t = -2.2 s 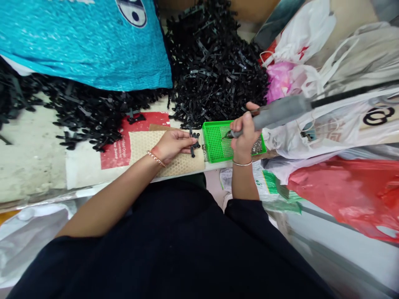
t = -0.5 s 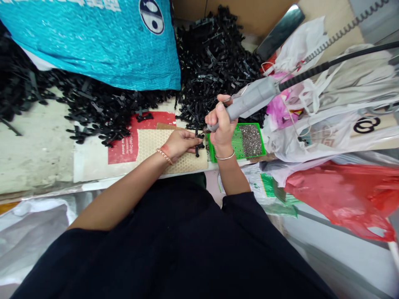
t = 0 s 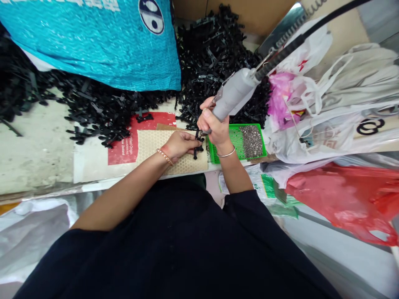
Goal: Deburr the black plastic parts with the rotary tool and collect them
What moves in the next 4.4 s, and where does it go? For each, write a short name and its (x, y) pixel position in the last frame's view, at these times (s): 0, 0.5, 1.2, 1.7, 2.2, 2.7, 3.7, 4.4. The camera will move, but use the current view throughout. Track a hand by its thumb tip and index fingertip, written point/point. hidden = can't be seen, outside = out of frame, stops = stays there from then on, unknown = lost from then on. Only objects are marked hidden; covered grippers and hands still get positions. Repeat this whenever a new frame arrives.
grey corded rotary tool: (229, 98) (283, 111) (259, 121) (257, 123) (286, 123) (255, 113) (246, 115) (274, 100)
left hand: (209, 144)/(199, 145) (204, 139)/(198, 140) (204, 139)/(198, 140) (206, 137)/(201, 138) (205, 137)/(201, 139) (206, 137)/(202, 139) (209, 138)/(202, 139) (203, 149)/(202, 149)
right hand: (202, 105)/(202, 107) (252, 106)/(248, 105) (241, 121)/(241, 119) (238, 121)/(238, 120) (264, 115)/(251, 113) (232, 111)/(225, 108) (217, 119)/(214, 117) (248, 135)/(256, 112)

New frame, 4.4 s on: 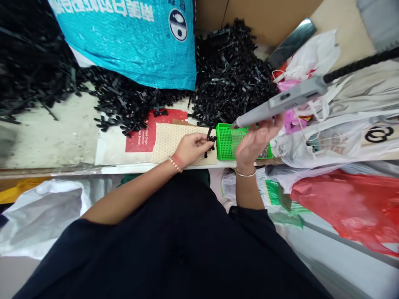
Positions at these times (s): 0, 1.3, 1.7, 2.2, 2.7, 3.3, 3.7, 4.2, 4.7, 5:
grey corded rotary tool: (282, 101) (239, 87) (233, 76) (256, 87) (267, 107) (278, 97) stops
black plastic cross-shaped assembly: (210, 141) (189, 152) (192, 153) (191, 154) (190, 158) (198, 161) (203, 181) (194, 155) (195, 152) (196, 149)
left hand: (212, 145)/(211, 144) (190, 159)/(192, 159) (193, 159)/(192, 158) (191, 161)/(191, 159) (191, 165)/(189, 162) (194, 167)/(196, 167) (196, 180)/(201, 181) (194, 160)/(192, 162) (198, 155)/(196, 154) (202, 151)/(199, 150)
right hand: (256, 130)/(265, 111) (179, 124)/(176, 119) (210, 110)/(230, 85) (224, 102)/(226, 86) (239, 106)/(240, 88) (206, 129)/(199, 128) (208, 124)/(202, 124) (207, 124)/(202, 119) (208, 124)/(203, 121) (210, 157)/(210, 150)

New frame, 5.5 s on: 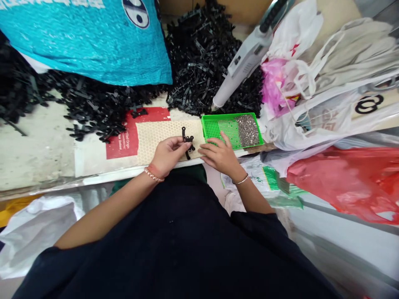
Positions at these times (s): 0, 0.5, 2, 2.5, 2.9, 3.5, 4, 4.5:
grey corded rotary tool: (242, 67) (244, 72) (250, 108) (250, 108) (249, 108) (270, 98) (225, 93) (224, 94)
black plastic cross-shaped assembly: (188, 143) (186, 135) stops
left hand: (195, 144)/(190, 143) (191, 132)/(187, 134) (190, 141)/(189, 135) stops
right hand: (202, 158)/(196, 154) (223, 97)/(246, 68) (230, 110)/(229, 108) (229, 111)/(227, 107) (229, 111)/(229, 108) (240, 99)/(232, 92) (197, 96)/(194, 93) (196, 98)/(197, 96)

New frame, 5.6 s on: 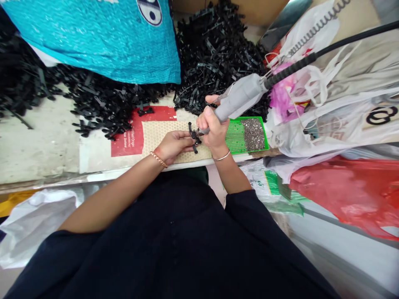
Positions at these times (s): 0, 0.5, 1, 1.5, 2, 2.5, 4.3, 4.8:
grey corded rotary tool: (234, 101) (236, 100) (232, 100) (232, 101) (219, 99) hidden (213, 121) (203, 124)
left hand: (199, 143)/(196, 138) (200, 143)/(197, 138) (201, 143)/(197, 139) (202, 143)/(197, 139) (200, 143)/(196, 140) (200, 140)/(197, 135) outside outside
right hand: (205, 102)/(204, 100) (202, 102)/(201, 99) (201, 104)/(202, 98) (202, 106)/(201, 101) (190, 112)/(189, 109) unknown

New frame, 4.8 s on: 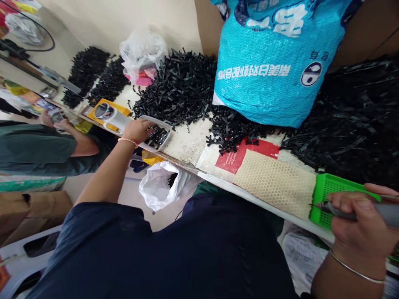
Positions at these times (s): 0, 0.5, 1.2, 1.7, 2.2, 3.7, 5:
grey corded rotary tool: (382, 213) outside outside stops
flat black plastic link: hidden hidden (185, 126) (232, 148) (254, 158) (274, 175) (269, 167)
curved black plastic arm: hidden hidden hidden (305, 154) hidden (293, 187) (278, 179)
left hand: (154, 130)/(155, 128) (159, 127)/(159, 127) (187, 130)/(185, 124) (244, 149)/(234, 148) (270, 158)/(258, 159) (283, 167)/(274, 173) (278, 172)/(266, 173)
right hand: (348, 198)/(368, 188) (359, 202)/(384, 190) (312, 174)/(310, 161) (303, 155)/(298, 152) (323, 150)/(310, 141) (284, 186)/(281, 180) (288, 168)/(282, 161)

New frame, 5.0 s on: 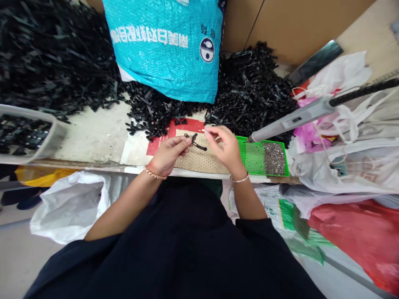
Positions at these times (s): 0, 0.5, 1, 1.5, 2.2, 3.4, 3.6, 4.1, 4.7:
flat black plastic link: (190, 139) (177, 141) (175, 132) (182, 135) (198, 144) (204, 152) (203, 152) (202, 151) (200, 149)
curved black plastic arm: (199, 147) (186, 149) (186, 141) (194, 143) (207, 155) (208, 165) (208, 164) (207, 163) (204, 162)
small black plastic connector: hidden (184, 121) (187, 128) (194, 134) (202, 139) stops
left hand: (197, 141)/(191, 145) (182, 142)/(179, 148) (180, 134)/(179, 140) (189, 138)/(186, 141) (205, 147)/(200, 148) (206, 154)/(203, 155) (207, 154)/(204, 154) stops
right hand: (205, 136)/(201, 132) (186, 124)/(183, 121) (191, 132)/(191, 126) (198, 139)/(199, 132) (210, 137)/(207, 133) (205, 135)/(203, 130) (205, 139)/(204, 131) stops

